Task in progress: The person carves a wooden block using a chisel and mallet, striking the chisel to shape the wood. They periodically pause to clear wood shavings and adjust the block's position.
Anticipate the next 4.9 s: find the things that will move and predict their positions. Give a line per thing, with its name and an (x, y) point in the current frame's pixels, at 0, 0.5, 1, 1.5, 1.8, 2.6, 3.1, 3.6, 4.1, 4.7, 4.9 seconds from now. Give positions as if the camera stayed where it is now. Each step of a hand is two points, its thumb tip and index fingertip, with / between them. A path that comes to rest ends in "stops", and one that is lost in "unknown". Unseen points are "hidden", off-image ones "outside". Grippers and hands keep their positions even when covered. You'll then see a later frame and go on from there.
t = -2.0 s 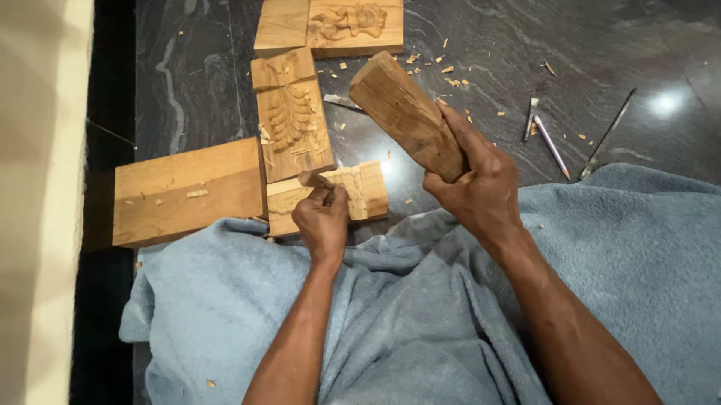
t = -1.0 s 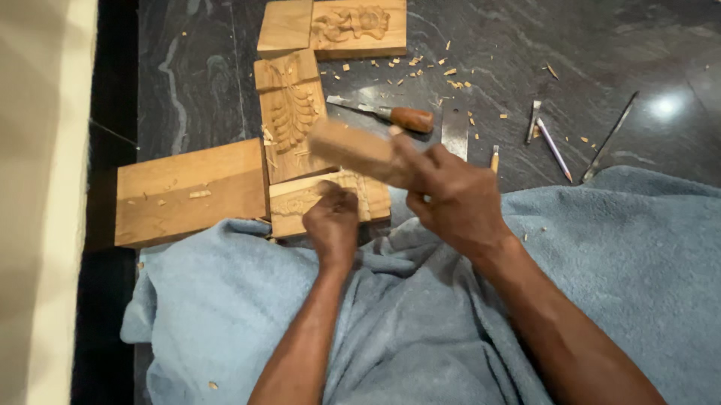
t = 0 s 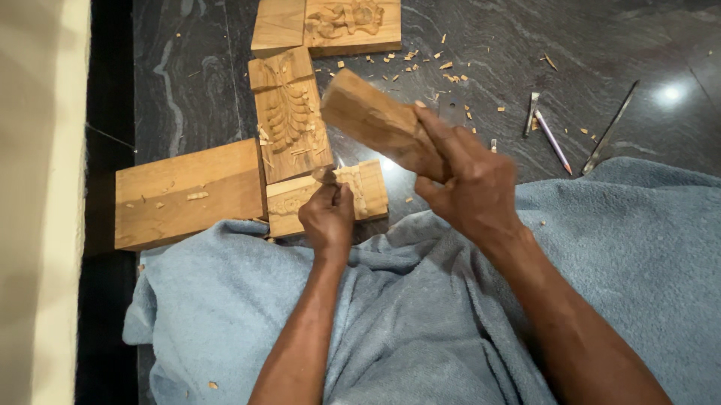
wooden block mallet: (386, 125) (368, 145) (401, 126) (397, 129) (381, 123) (336, 148) (373, 112) (365, 113) (351, 140) (380, 114) (380, 110)
small metal carving chisel: (330, 182) (313, 185) (323, 170) (323, 170) (322, 169) (332, 180) (324, 170) (331, 170) (337, 172) (319, 175) (330, 174)
right hand: (420, 169)/(419, 107) (404, 189)/(396, 121) (430, 178)/(434, 109) (428, 181)/(429, 112) (411, 177)/(414, 104) (388, 169)/(355, 127) (408, 171)/(405, 96) (407, 167)/(401, 94) (401, 171)/(377, 120) (412, 172)/(412, 97) (413, 166)/(413, 92)

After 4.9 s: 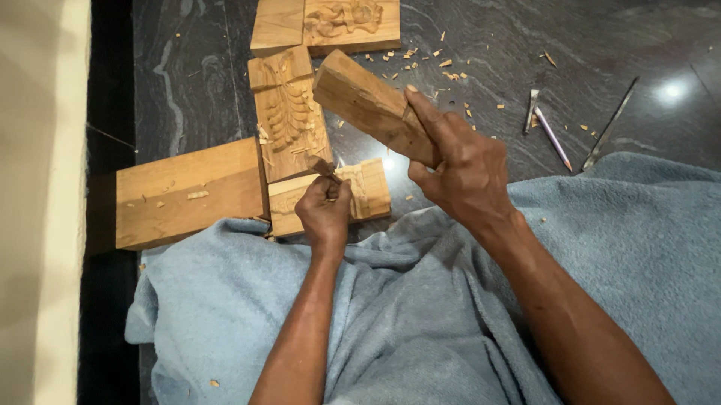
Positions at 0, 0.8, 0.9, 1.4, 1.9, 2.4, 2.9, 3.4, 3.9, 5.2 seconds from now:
wooden block mallet: (377, 108) (350, 153) (352, 147) (379, 118) (386, 113) (373, 119) (347, 154) (340, 164) (389, 119) (369, 119)
small metal carving chisel: (329, 173) (342, 181) (342, 179) (295, 178) (328, 178) (328, 178) (333, 183) (335, 190) (288, 183) (329, 184)
left hand: (347, 182)/(338, 193) (349, 185)/(345, 187) (349, 185)/(345, 187) (322, 178)/(326, 183) (345, 187)/(342, 185) (346, 189)/(340, 185) (346, 190)/(338, 178) (345, 192)/(338, 185) (317, 180)/(318, 177) (344, 192)/(343, 189)
right hand: (411, 164)/(410, 90) (400, 184)/(374, 129) (401, 185)/(379, 127) (415, 168)/(412, 100) (420, 169)/(418, 97) (417, 167)/(406, 100) (400, 181)/(373, 135) (396, 181)/(361, 141) (428, 165)/(421, 102) (414, 166)/(405, 100)

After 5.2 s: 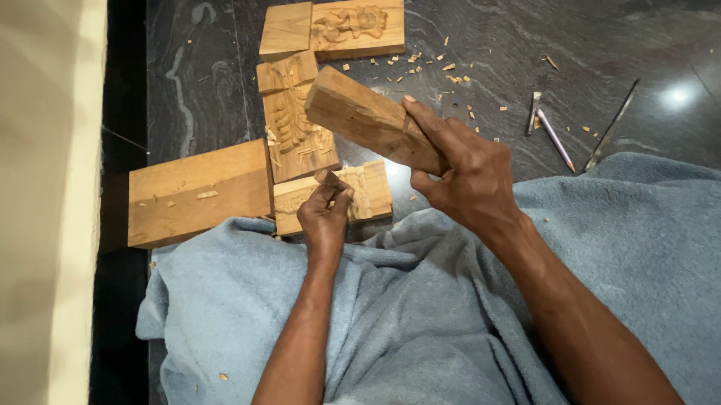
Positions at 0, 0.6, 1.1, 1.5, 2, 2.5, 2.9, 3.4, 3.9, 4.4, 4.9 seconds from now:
wooden block mallet: (375, 119) (349, 134) (358, 139) (356, 118) (361, 128) (346, 135) (336, 171) (359, 120) (330, 170) (359, 129) (335, 176)
small metal carving chisel: (335, 183) (334, 184) (330, 184) (332, 187) (328, 187) (333, 188) (340, 197) (332, 190) (340, 198) (330, 192) (340, 203)
right hand: (419, 165)/(410, 100) (396, 173)/(380, 111) (403, 177)/(385, 116) (398, 161)/(391, 98) (407, 167)/(390, 109) (393, 178)/(378, 111) (391, 187)/(354, 148) (399, 173)/(401, 99) (388, 176)/(354, 140) (407, 176)/(391, 106) (391, 192)/(355, 147)

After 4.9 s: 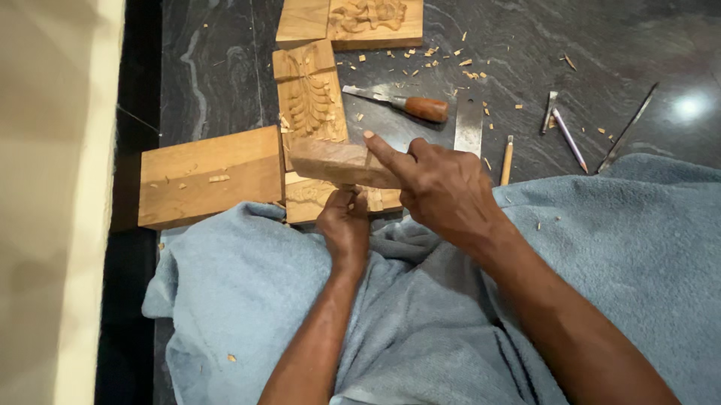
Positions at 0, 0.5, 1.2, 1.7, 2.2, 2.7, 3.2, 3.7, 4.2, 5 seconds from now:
wooden block mallet: (349, 164) (379, 117) (341, 172) (379, 131) (376, 125) (339, 177) (369, 139) (347, 179) (446, 101) (474, 100)
small metal carving chisel: (350, 194) (339, 189) (351, 202) (338, 191) (339, 191) (351, 207) (337, 193) (351, 207) (300, 163) (360, 169)
left hand: (364, 193)/(358, 185) (358, 195)/(351, 187) (362, 199)/(359, 193) (356, 198)/(353, 196) (357, 198)/(354, 197) (361, 200)/(360, 197) (355, 199)/(352, 196) (361, 203)/(355, 194) (323, 177)/(316, 162) (410, 153)/(408, 138)
right hand: (404, 183)/(371, 136) (427, 166)/(415, 95) (394, 190)/(361, 145) (435, 168)/(408, 105) (433, 161)/(411, 101) (393, 191)/(359, 149) (427, 170)/(395, 112) (396, 187)/(364, 149) (476, 158)/(483, 84) (461, 144)/(473, 109)

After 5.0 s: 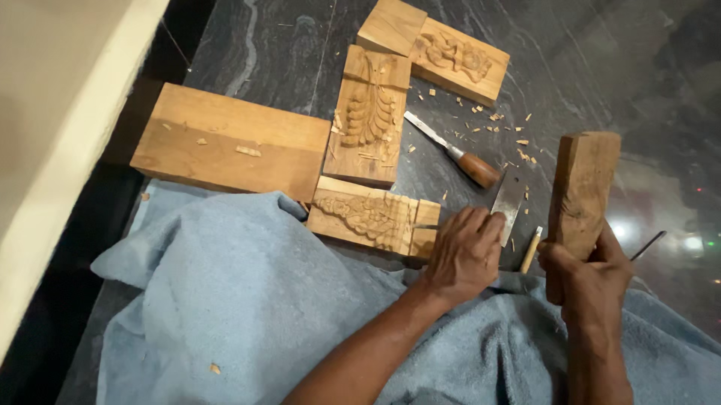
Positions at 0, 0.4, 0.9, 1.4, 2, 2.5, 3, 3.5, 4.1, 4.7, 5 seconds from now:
wooden block mallet: (579, 208) (590, 202) (585, 207) (592, 201) (528, 229) (567, 219) (557, 221) (513, 229) (576, 229) (556, 229) (557, 228)
small metal carving chisel: (434, 227) (432, 231) (433, 234) (431, 233) (428, 235) (428, 236) (427, 237) (427, 235) (437, 246) (427, 236) (426, 237)
left hand: (497, 235)/(502, 219) (489, 224)/(485, 219) (490, 225)/(486, 215) (481, 226)/(481, 215) (472, 235)/(474, 223) (485, 233)/(483, 234) (480, 229)/(479, 228) (471, 233)/(477, 217) (504, 244)/(501, 245) (493, 222)/(479, 235) (493, 220)/(484, 234)
right hand: (549, 246)/(570, 214) (558, 242)/(579, 208) (556, 247)/(587, 206) (555, 254)/(615, 200) (509, 278)/(553, 224) (539, 267)/(594, 215) (532, 269)/(589, 217) (505, 278)/(549, 223) (540, 277)/(593, 229) (530, 277)/(580, 228) (531, 278)/(582, 226)

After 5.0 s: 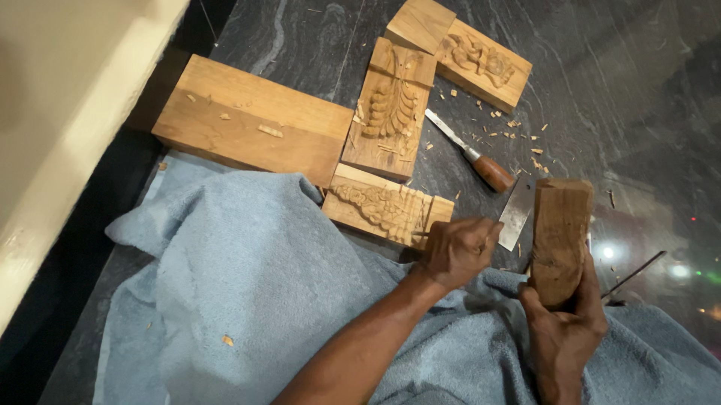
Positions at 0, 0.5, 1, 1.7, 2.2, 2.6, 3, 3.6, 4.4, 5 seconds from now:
wooden block mallet: (560, 243) (555, 243) (551, 245) (563, 241) (568, 242) (507, 240) (557, 239) (531, 245) (554, 243) (545, 247)
right hand: (527, 286)/(583, 245) (523, 286)/(582, 248) (521, 288)/(583, 246) (527, 284)/(580, 250) (528, 282)/(575, 255) (499, 291)/(545, 246) (528, 283)/(582, 248) (515, 286)/(568, 245) (528, 285)/(586, 247) (516, 288)/(566, 249)

